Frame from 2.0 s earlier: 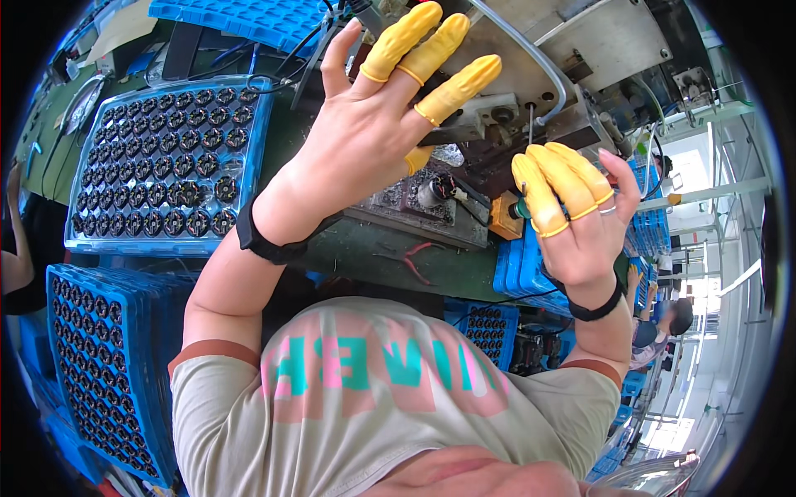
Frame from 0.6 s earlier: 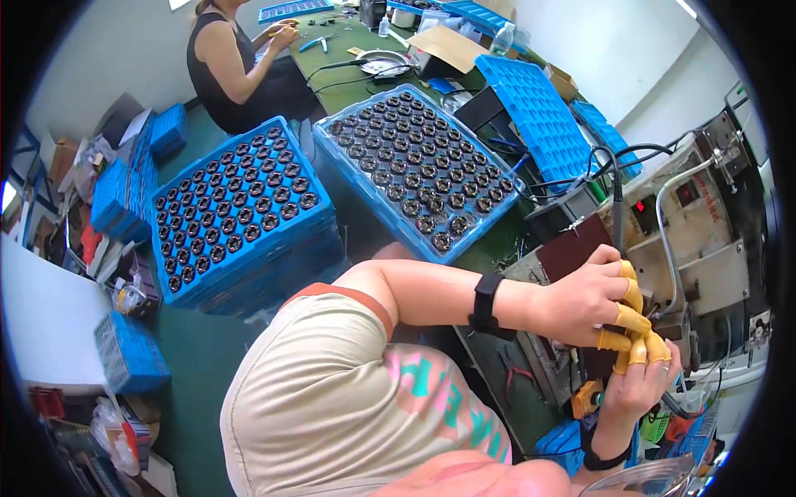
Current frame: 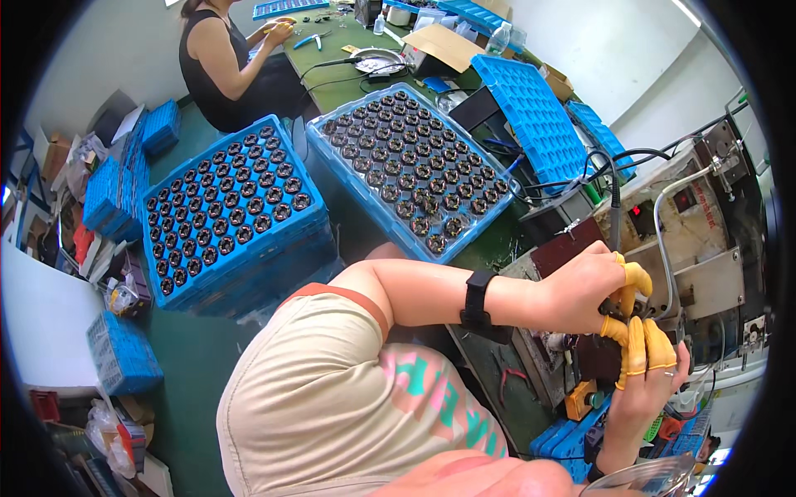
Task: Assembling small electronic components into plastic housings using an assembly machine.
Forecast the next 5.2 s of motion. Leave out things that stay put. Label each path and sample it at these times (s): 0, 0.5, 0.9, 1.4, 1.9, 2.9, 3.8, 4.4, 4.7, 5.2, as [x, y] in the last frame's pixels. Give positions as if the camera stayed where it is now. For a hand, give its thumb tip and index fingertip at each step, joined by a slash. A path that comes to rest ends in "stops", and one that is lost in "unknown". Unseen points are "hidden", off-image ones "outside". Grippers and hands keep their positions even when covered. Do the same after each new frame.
left hand: [621, 344]/[643, 298] [613, 355]/[638, 303] [622, 337]/[614, 372] [638, 339]/[639, 361] [644, 338]/[640, 363] [589, 238]/[591, 228] [614, 301]/[617, 311] [576, 282]/[618, 255] [587, 281]/[618, 254] [567, 310]/[585, 293]
right hand: [633, 359]/[640, 329] [631, 358]/[637, 330] [626, 372]/[635, 344] [636, 378]/[642, 356] [635, 378]/[645, 360] [642, 364]/[650, 351] [626, 360]/[641, 366] [622, 353]/[635, 367] [614, 351]/[628, 357] [610, 346]/[614, 357]

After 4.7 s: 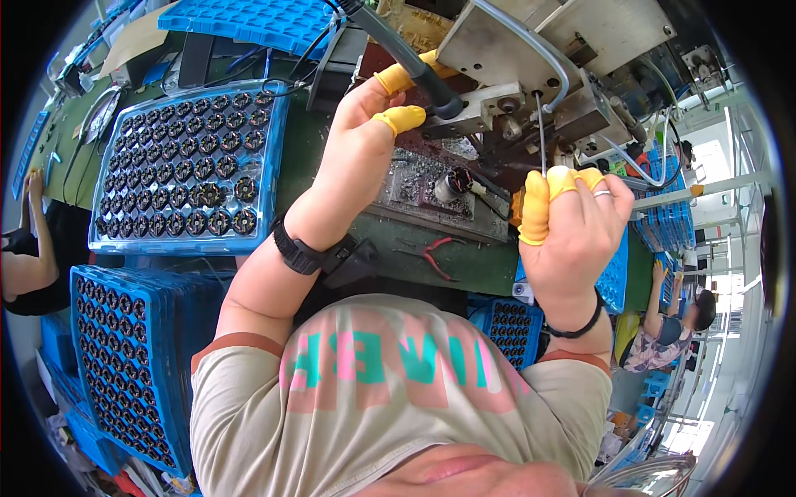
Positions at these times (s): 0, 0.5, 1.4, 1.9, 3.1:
metal hex key: [541, 135] [536, 134] [541, 131] [545, 118] [533, 180]
left hand: [416, 119]/[434, 58] [417, 173]/[423, 137] [483, 162]/[522, 163] [549, 135]/[589, 180] [527, 129]/[565, 175]
right hand: [520, 176]/[546, 172] [510, 173]/[526, 180] [539, 177]/[494, 197] [538, 176]/[513, 188] [512, 210]/[500, 236]

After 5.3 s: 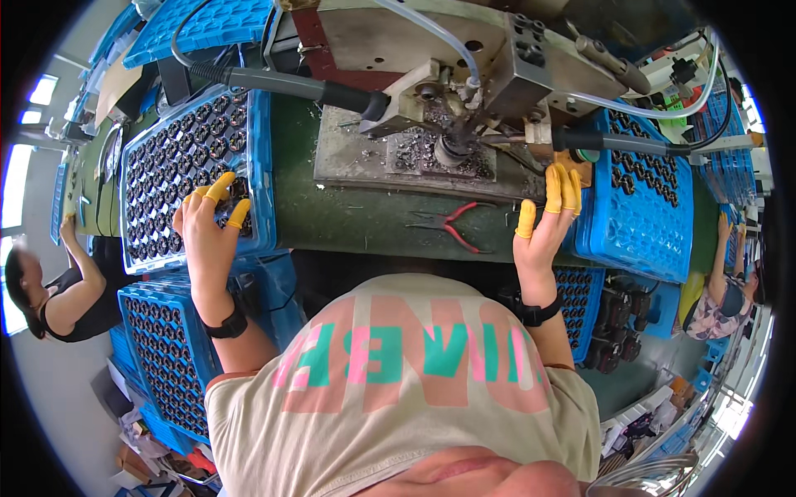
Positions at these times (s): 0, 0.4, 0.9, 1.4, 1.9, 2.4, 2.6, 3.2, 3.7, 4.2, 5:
round black plastic component: hidden hidden hidden hidden hidden [464, 138] [469, 138] [544, 193] [540, 188] [493, 172] [487, 173]
round black plastic component: [225, 194] [229, 176] [255, 181] [246, 184] [247, 183] [251, 186] [253, 185] [450, 137] [453, 139] stops
left hand: [241, 205]/[226, 179] [238, 191]/[219, 168] [268, 192]/[251, 165] [261, 193]/[239, 167] [265, 191]/[240, 164] [270, 192]/[244, 168] [273, 193]/[247, 168] [470, 163]/[451, 113] [470, 169]/[450, 119] [461, 162]/[455, 117] [459, 164]/[464, 124]
right hand: [527, 200]/[556, 172] [525, 198]/[550, 170] [528, 192]/[547, 169] [524, 192]/[539, 168] [522, 196]/[532, 173] [460, 159]/[489, 125] [458, 157]/[490, 128] [524, 203]/[557, 182] [520, 200]/[551, 178] [475, 194]/[502, 154] [469, 190]/[499, 155]

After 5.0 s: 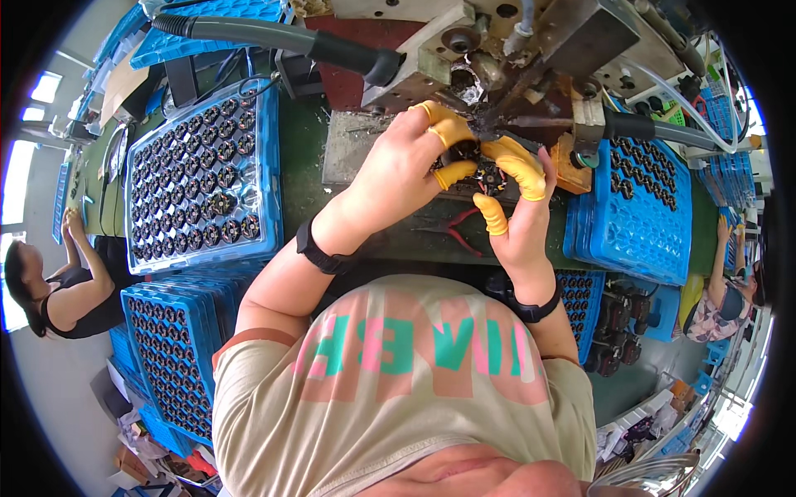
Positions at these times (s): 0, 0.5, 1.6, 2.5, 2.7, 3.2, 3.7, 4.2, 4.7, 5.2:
round black plastic component: [490, 179] [472, 189] [573, 182] [646, 188] [636, 192] stops
left hand: [463, 170]/[467, 131] [434, 165]/[445, 139] [477, 168]/[461, 117] [212, 200]/[196, 184] [215, 200]/[200, 185] [208, 204]/[198, 187] [206, 210]/[197, 190] [200, 209]/[190, 193] [190, 200]/[176, 181] [259, 169]/[246, 143]
right hand: [473, 195]/[501, 161] [453, 204]/[477, 169] [557, 189]/[589, 169] [633, 191]/[651, 187] [631, 198]/[643, 191] stops

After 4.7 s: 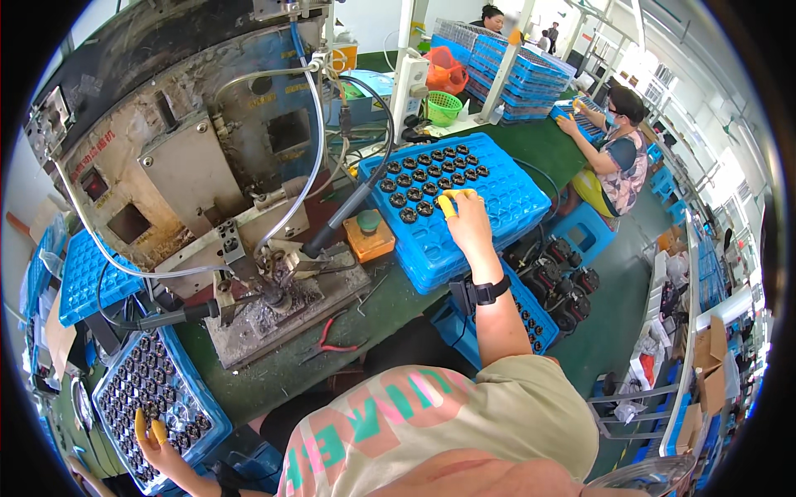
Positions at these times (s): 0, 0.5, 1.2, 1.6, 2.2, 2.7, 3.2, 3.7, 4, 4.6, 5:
round black plastic component: hidden [276, 292] [276, 292] [275, 291] [312, 293] [297, 315] [290, 321] [310, 308] [327, 299] [351, 258] [384, 242]
round black plastic component: hidden [185, 366] [191, 363] [195, 366] [243, 314] [271, 298] stops
round black plastic component: hidden [178, 378] [186, 374] [188, 378] [233, 323] [261, 322] [232, 328] stops
left hand: [157, 424]/[139, 413] [188, 382]/[170, 367] [199, 380]/[177, 367] [202, 381]/[179, 368] [254, 330]/[227, 311] [286, 307]/[259, 286] [248, 331]/[227, 315] [291, 303]/[265, 281] [290, 302]/[270, 279] [295, 303]/[259, 280] [264, 334]/[245, 314]
right hand: [444, 203]/[450, 198] [449, 206]/[450, 197] [318, 289]/[313, 257] [282, 310]/[286, 276] [319, 303]/[320, 273] [306, 330]/[299, 294] [301, 337]/[289, 306] [317, 325]/[316, 288] [329, 317]/[330, 282] [349, 271]/[357, 241] [380, 255]/[389, 224]

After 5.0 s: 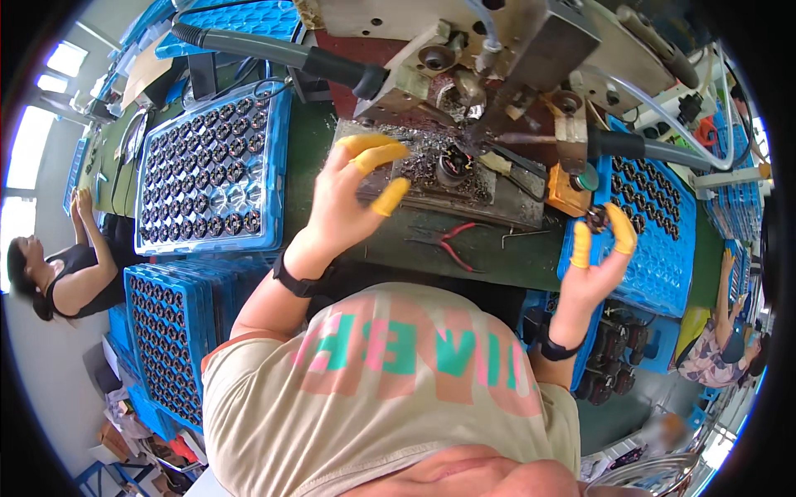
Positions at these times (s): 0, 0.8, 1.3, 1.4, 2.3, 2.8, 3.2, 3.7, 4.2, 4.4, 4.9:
round black plastic component: [597, 220] [567, 195] [659, 233] [671, 253] hidden hidden hidden hidden hidden hidden hidden
left hand: [401, 184]/[400, 150] [250, 180]/[246, 168] [234, 183]/[228, 170] [225, 184]/[217, 171] [158, 238]/[146, 223] [295, 223]/[289, 206] [328, 251]/[330, 222] [296, 256]/[307, 225] stops
right hand: [575, 220]/[609, 206] [553, 195]/[579, 185] [650, 231]/[668, 228] [662, 244]/[675, 243] [672, 237]/[675, 230] [678, 240]/[680, 236] [680, 250]/[684, 240] [674, 243]/[683, 239] [676, 240]/[687, 239] [678, 240]/[689, 239] [678, 245]/[690, 248]

